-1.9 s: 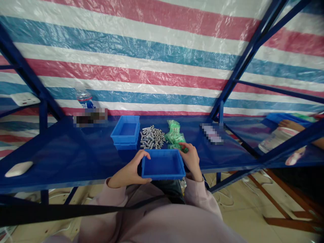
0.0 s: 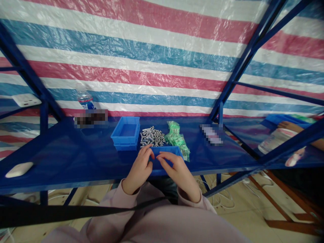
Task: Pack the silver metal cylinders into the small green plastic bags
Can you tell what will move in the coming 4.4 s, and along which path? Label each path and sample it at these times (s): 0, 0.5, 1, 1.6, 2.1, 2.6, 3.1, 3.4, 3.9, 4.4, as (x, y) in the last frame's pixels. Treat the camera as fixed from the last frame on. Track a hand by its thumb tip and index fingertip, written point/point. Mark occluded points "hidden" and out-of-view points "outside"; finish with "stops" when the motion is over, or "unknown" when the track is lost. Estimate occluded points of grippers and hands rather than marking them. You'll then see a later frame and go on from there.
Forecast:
small green plastic bag: (186, 153) (186, 153) (187, 154) (188, 155) (191, 149) (174, 147) (164, 152) (156, 159) (151, 155) hidden
left hand: (148, 162)/(154, 160) (148, 163)/(153, 147) stops
right hand: (161, 158)/(155, 158) (185, 152)/(191, 147) (186, 152)/(191, 150) (191, 151)/(193, 152) (198, 148)/(202, 144) (178, 149)/(178, 147) (165, 149)/(165, 144) (156, 155)/(156, 150) (157, 156)/(153, 151) (157, 162)/(149, 148)

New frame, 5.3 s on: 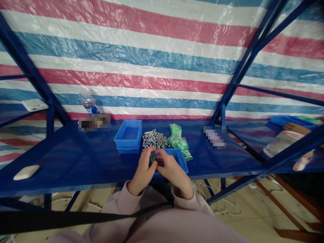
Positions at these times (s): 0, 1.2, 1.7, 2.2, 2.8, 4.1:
small green plastic bag: (187, 155) (190, 149) (192, 151) (172, 153) (171, 151) (157, 157)
left hand: (153, 161)/(156, 151) (158, 162)/(156, 153) (155, 162)/(159, 154) (155, 162)/(158, 157) (154, 162)/(158, 153) (155, 162)/(157, 150)
right hand: (158, 166)/(152, 154) (187, 146)/(190, 143) (197, 144)/(198, 139) (173, 151)/(177, 137) (173, 150)/(172, 142) (159, 159)/(158, 154)

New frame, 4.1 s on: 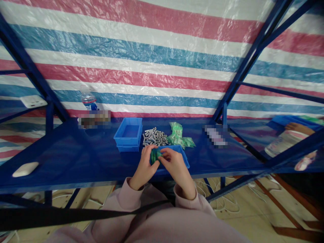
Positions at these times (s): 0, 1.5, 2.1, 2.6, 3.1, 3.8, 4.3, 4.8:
small green plastic bag: (189, 142) (189, 142) (189, 142) (189, 143) (189, 143) (189, 141) (171, 152) (168, 155)
left hand: (155, 161)/(158, 148) (156, 161)/(158, 157) stops
right hand: (160, 157)/(158, 152) (167, 149)/(164, 149) (187, 148)/(191, 140) (190, 147)/(191, 142) (195, 145)/(193, 144) (191, 144)/(193, 143) (173, 148)/(172, 146) (171, 148)/(173, 144)

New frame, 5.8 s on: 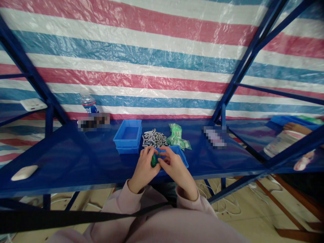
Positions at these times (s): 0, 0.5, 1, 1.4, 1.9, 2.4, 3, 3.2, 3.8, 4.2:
left hand: (157, 162)/(158, 155) (157, 163)/(158, 153) (158, 163)/(159, 149) (158, 163)/(160, 149) (158, 162)/(160, 149) (160, 163)/(160, 149) (157, 162)/(159, 157) stops
right hand: (160, 159)/(158, 149) (163, 166)/(156, 148) (161, 160)/(159, 155) (160, 159)/(158, 159) (159, 158)/(157, 153) (160, 162)/(153, 153) (159, 160)/(153, 156) (160, 161)/(153, 157) (176, 148)/(172, 142) (188, 147)/(190, 138)

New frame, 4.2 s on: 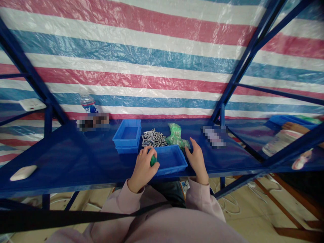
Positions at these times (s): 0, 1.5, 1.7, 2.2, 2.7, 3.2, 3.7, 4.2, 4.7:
small green plastic bag: (185, 144) (197, 140) (191, 140) (173, 143) (162, 156) (157, 157) hidden hidden hidden
left hand: (154, 163)/(157, 159) (154, 163)/(156, 159) (154, 162)/(157, 159) (154, 163)/(156, 159) (154, 163)/(157, 156) (157, 163)/(160, 150) (158, 162)/(161, 150) (158, 160)/(158, 152) (156, 162)/(157, 155)
right hand: (187, 146)/(189, 138) (199, 142)/(198, 140) (195, 142)/(194, 139) (176, 144)/(180, 143) (163, 152)/(164, 150) (159, 154)/(159, 155) (157, 153)/(155, 160) (161, 156)/(154, 152) (161, 157)/(156, 156)

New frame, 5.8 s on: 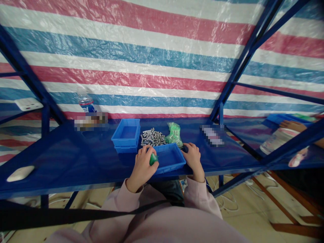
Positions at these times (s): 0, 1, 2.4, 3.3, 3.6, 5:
small green plastic bag: (182, 146) (188, 138) (160, 154) (155, 157) hidden hidden
left hand: (154, 162)/(156, 156) (154, 163)/(156, 156) (153, 162)/(156, 156) (159, 160)/(158, 147) (158, 159)/(158, 149) (157, 160)/(160, 147)
right hand: (181, 149)/(183, 144) (188, 140)/(192, 141) (163, 153)/(163, 155) (157, 151)/(158, 159) (156, 151)/(158, 162) (161, 155)/(157, 156)

